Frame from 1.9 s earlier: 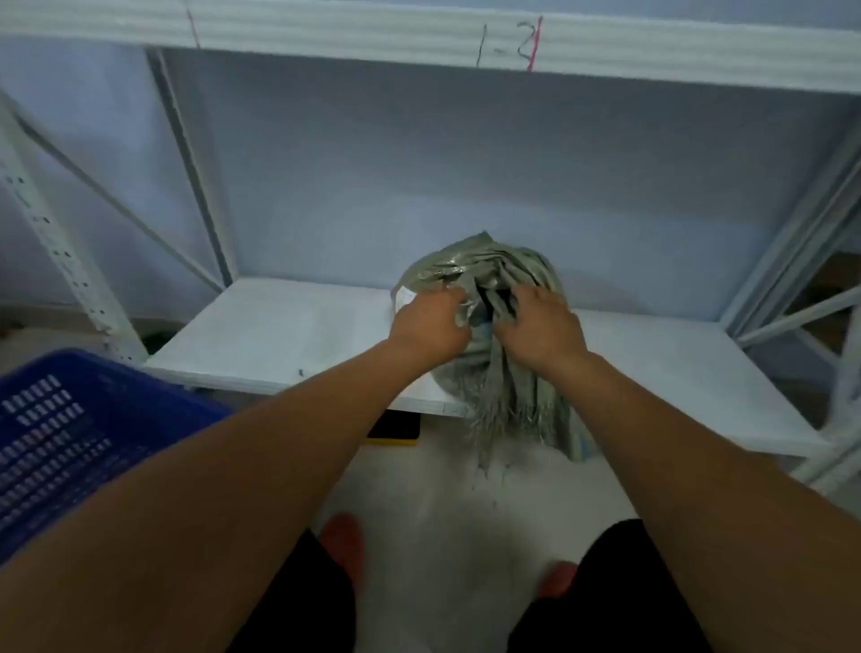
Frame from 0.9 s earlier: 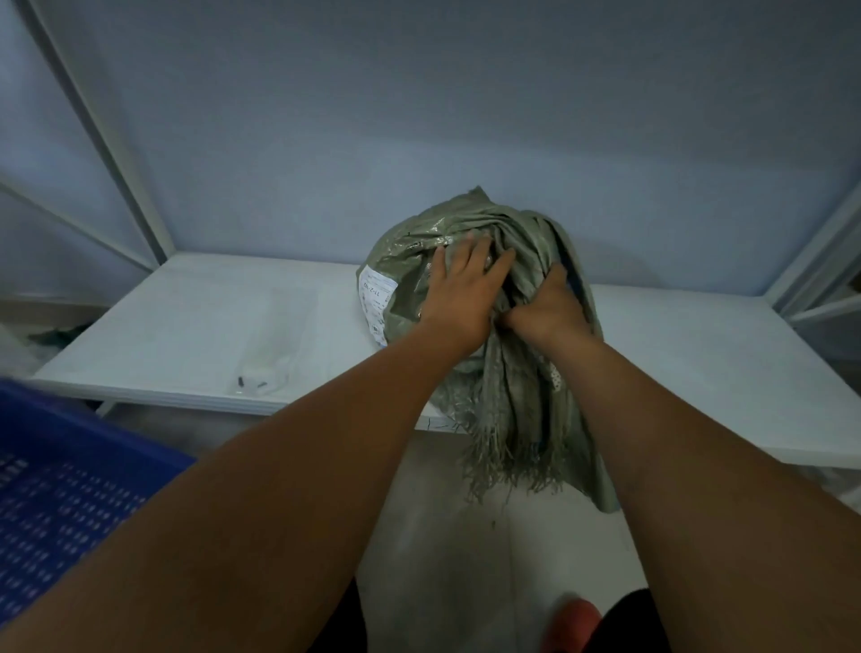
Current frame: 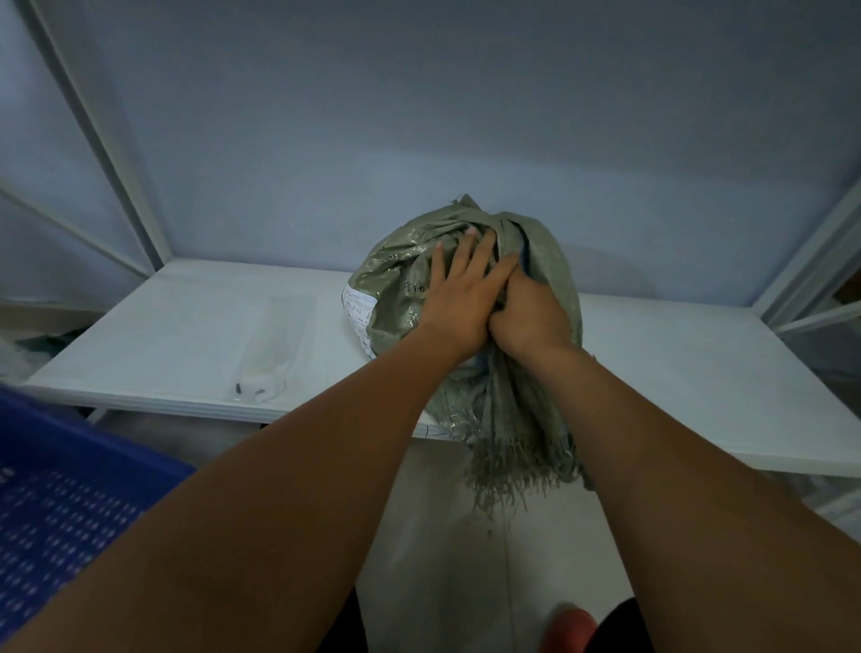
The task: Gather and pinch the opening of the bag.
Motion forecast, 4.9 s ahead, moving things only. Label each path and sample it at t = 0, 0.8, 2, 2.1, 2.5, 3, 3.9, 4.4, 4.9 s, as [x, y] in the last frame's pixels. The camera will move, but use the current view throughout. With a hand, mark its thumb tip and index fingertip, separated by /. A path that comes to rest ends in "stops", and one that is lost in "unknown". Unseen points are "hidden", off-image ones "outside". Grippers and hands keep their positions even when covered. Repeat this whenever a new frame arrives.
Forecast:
green woven sack: [474, 330] [460, 331] [452, 331] [448, 331] [439, 328] [435, 333] [426, 333] [417, 337] [413, 338]
left hand: [493, 302]/[511, 248] [461, 309]/[463, 250] [430, 224]/[424, 248] [430, 227]/[428, 246] [445, 243]/[429, 249] [421, 244]/[404, 241] [408, 239]/[414, 241] [350, 232]/[359, 231] [236, 304]/[280, 306]
right hand: [501, 308]/[498, 269] [504, 322]/[505, 319] [437, 288]/[475, 229] [417, 286]/[446, 229] [411, 284]/[425, 253] [420, 306]/[429, 270] [387, 310]/[383, 254] [355, 316]/[363, 296] [381, 309]/[388, 310]

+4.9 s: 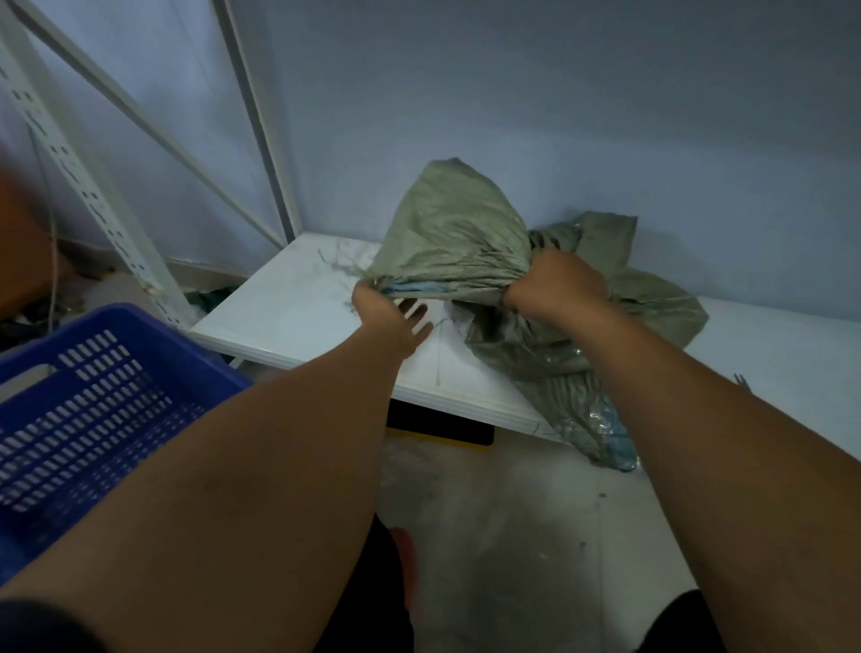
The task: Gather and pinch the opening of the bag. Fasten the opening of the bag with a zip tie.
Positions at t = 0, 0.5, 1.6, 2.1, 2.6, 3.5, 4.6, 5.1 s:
green woven sack: [545, 330] [553, 329] [575, 312] [570, 311] [573, 310] [579, 310] [580, 310] [574, 306]
white zip tie: [439, 361] hidden [515, 235] [494, 240] [515, 237] hidden [610, 240] [590, 233]
left hand: [372, 278]/[407, 284] [452, 376]/[432, 374] [504, 245]/[512, 241] [466, 257]/[486, 247] [491, 253]/[494, 258] [467, 231]/[463, 244] [541, 253]/[528, 258] [524, 240]/[516, 240]
right hand: [514, 296]/[520, 297] [528, 280]/[530, 287] [564, 249]/[579, 250] [556, 252]/[575, 248] [562, 249]/[577, 247] [566, 249]/[577, 247] [532, 253]/[555, 242] [556, 220]/[540, 234]

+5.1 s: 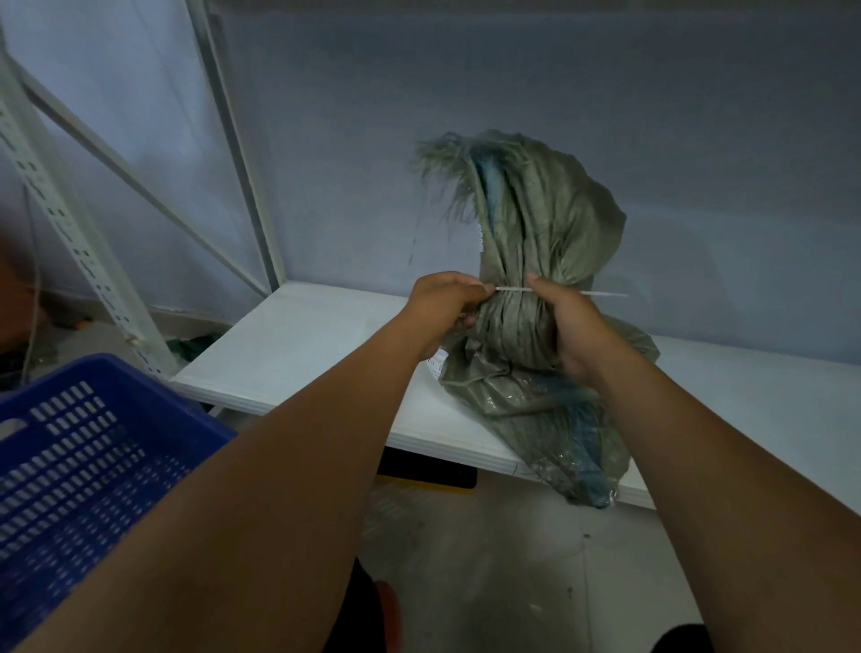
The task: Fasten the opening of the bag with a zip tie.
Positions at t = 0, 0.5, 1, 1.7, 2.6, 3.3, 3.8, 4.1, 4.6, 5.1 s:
green woven sack: [541, 350] [540, 350] [546, 354] [546, 364] [530, 362] stops
white zip tie: [545, 289] [531, 279] [537, 272] [518, 280] [458, 267] [481, 275] [491, 279] [492, 280] [494, 287] [500, 298]
left hand: [493, 292]/[486, 292] [484, 286]/[489, 286] [500, 279]/[507, 286] [524, 263]/[528, 294] [398, 256]/[446, 297] [483, 261]/[500, 267] [492, 264]/[503, 270] [491, 265]/[502, 270] [495, 275]/[499, 282] [501, 289]/[498, 282]
right hand: [519, 275]/[508, 286] [554, 250]/[534, 269] [562, 248]/[565, 253] [498, 292]/[487, 314] [457, 288]/[469, 301] [502, 260]/[488, 275] [503, 263]/[500, 258] [503, 263]/[498, 258] [506, 265]/[509, 256] [505, 274]/[503, 273]

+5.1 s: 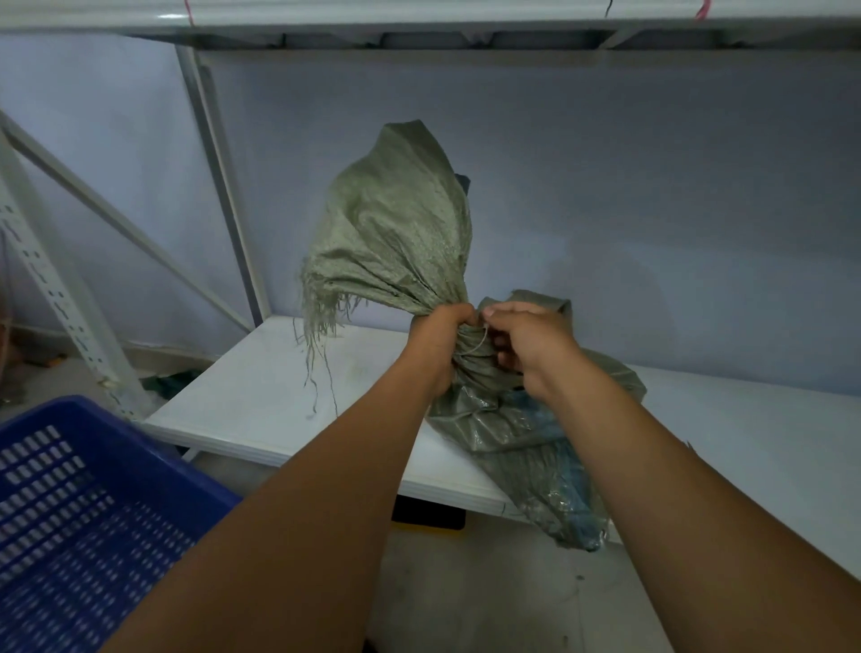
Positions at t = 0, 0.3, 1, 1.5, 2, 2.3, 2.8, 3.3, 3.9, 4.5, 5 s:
green woven sack: [509, 397] [511, 397] [513, 401] [512, 398] [510, 401] [511, 403] [510, 405] [510, 406] [504, 406] [512, 414] [514, 417]
white zip tie: [480, 337] [492, 333] [486, 335] [504, 324] [497, 327] [497, 328] [492, 334] [486, 342] [474, 332] [469, 334] [495, 320]
left hand: [481, 328]/[478, 320] [494, 328]/[492, 320] [506, 320]/[502, 322] [501, 338]/[498, 326] [489, 343]/[489, 334] [488, 346]/[490, 336] [477, 351]/[475, 336] [466, 355]/[464, 330] [456, 336]/[453, 334] [404, 330]/[339, 251] [489, 347]/[471, 361]
right hand: [484, 313]/[482, 312] [496, 305]/[494, 304] [506, 299]/[507, 299] [520, 301]/[512, 307] [508, 305]/[504, 305] [512, 302]/[509, 302] [512, 300]/[509, 301] [514, 305]/[509, 305] [514, 298]/[510, 299] [518, 299]/[510, 302] [521, 288]/[513, 290]

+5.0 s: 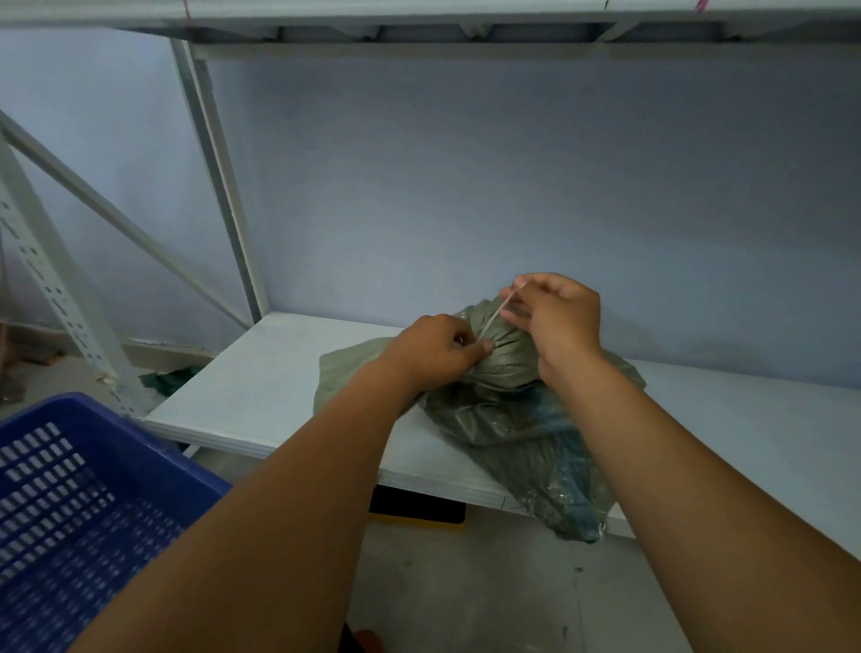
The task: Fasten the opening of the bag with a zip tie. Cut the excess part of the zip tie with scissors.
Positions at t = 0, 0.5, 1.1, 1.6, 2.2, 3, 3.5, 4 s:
green woven sack: [514, 411] [533, 405] [559, 387] [566, 385] [564, 388] [563, 393] [534, 409] [496, 411]
white zip tie: [495, 315] [528, 304] [624, 336] [700, 362] [662, 344] [613, 336] [543, 300] [448, 310]
black-handled scissors: hidden hidden hidden [725, 471] [717, 487] [716, 420] [621, 260] [461, 324]
left hand: [489, 342]/[471, 356] [516, 327]/[507, 328] [676, 383]/[667, 387] [668, 374]/[666, 386] [650, 365]/[637, 383] [615, 349]/[604, 368] [538, 319]/[531, 335] [440, 332]/[440, 345]
right hand: [521, 282]/[513, 284] [587, 301]/[570, 288] [712, 463]/[702, 466] [715, 493]/[716, 496] [709, 504]/[712, 504] [679, 436]/[679, 440] [575, 274]/[597, 271] [456, 332]/[470, 337]

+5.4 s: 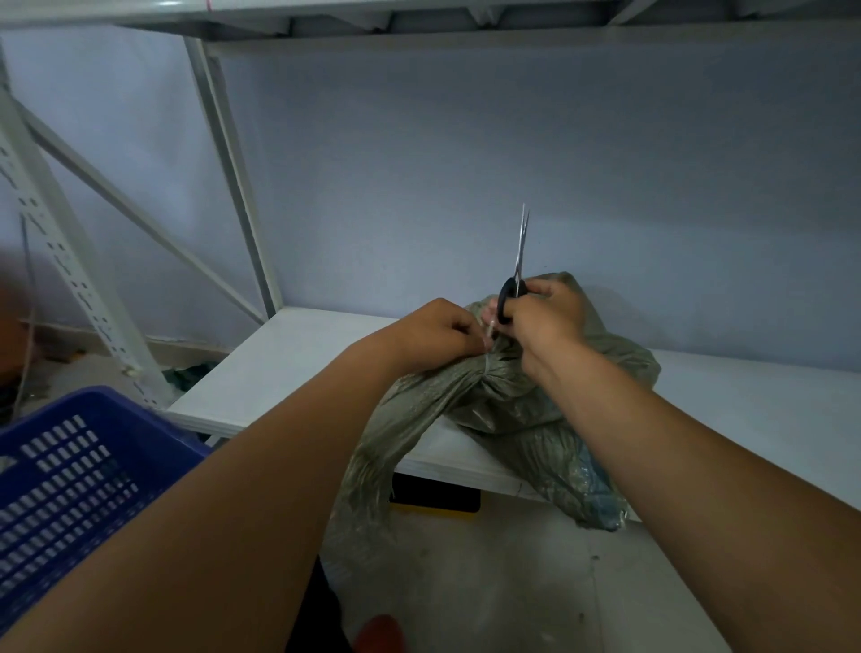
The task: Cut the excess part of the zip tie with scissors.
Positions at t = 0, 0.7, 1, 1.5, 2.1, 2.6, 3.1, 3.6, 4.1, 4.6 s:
white zip tie: [490, 331] [494, 330] [493, 327] [454, 265] [454, 265] [454, 265] [454, 265] [454, 265] hidden hidden
black-handled scissors: [517, 276] [521, 282] [528, 277] [524, 260] [454, 317] [460, 306] [474, 302] [469, 305] [474, 298] [508, 280]
left hand: [489, 341]/[487, 353] [493, 345]/[493, 369] [490, 340]/[483, 369] [469, 363]/[461, 363] [435, 316]/[418, 304] [424, 300]/[423, 285] [436, 298]/[436, 287] [428, 299]/[434, 286] [440, 305]/[438, 289] [460, 312]/[452, 297]
right hand: [503, 315]/[513, 288] [497, 312]/[506, 302] [501, 305]/[505, 295] [494, 271]/[521, 272] [437, 337]/[470, 330] [450, 328]/[478, 321] [466, 331]/[494, 314] [451, 327]/[502, 293] [466, 317]/[499, 303] [480, 288]/[518, 283]

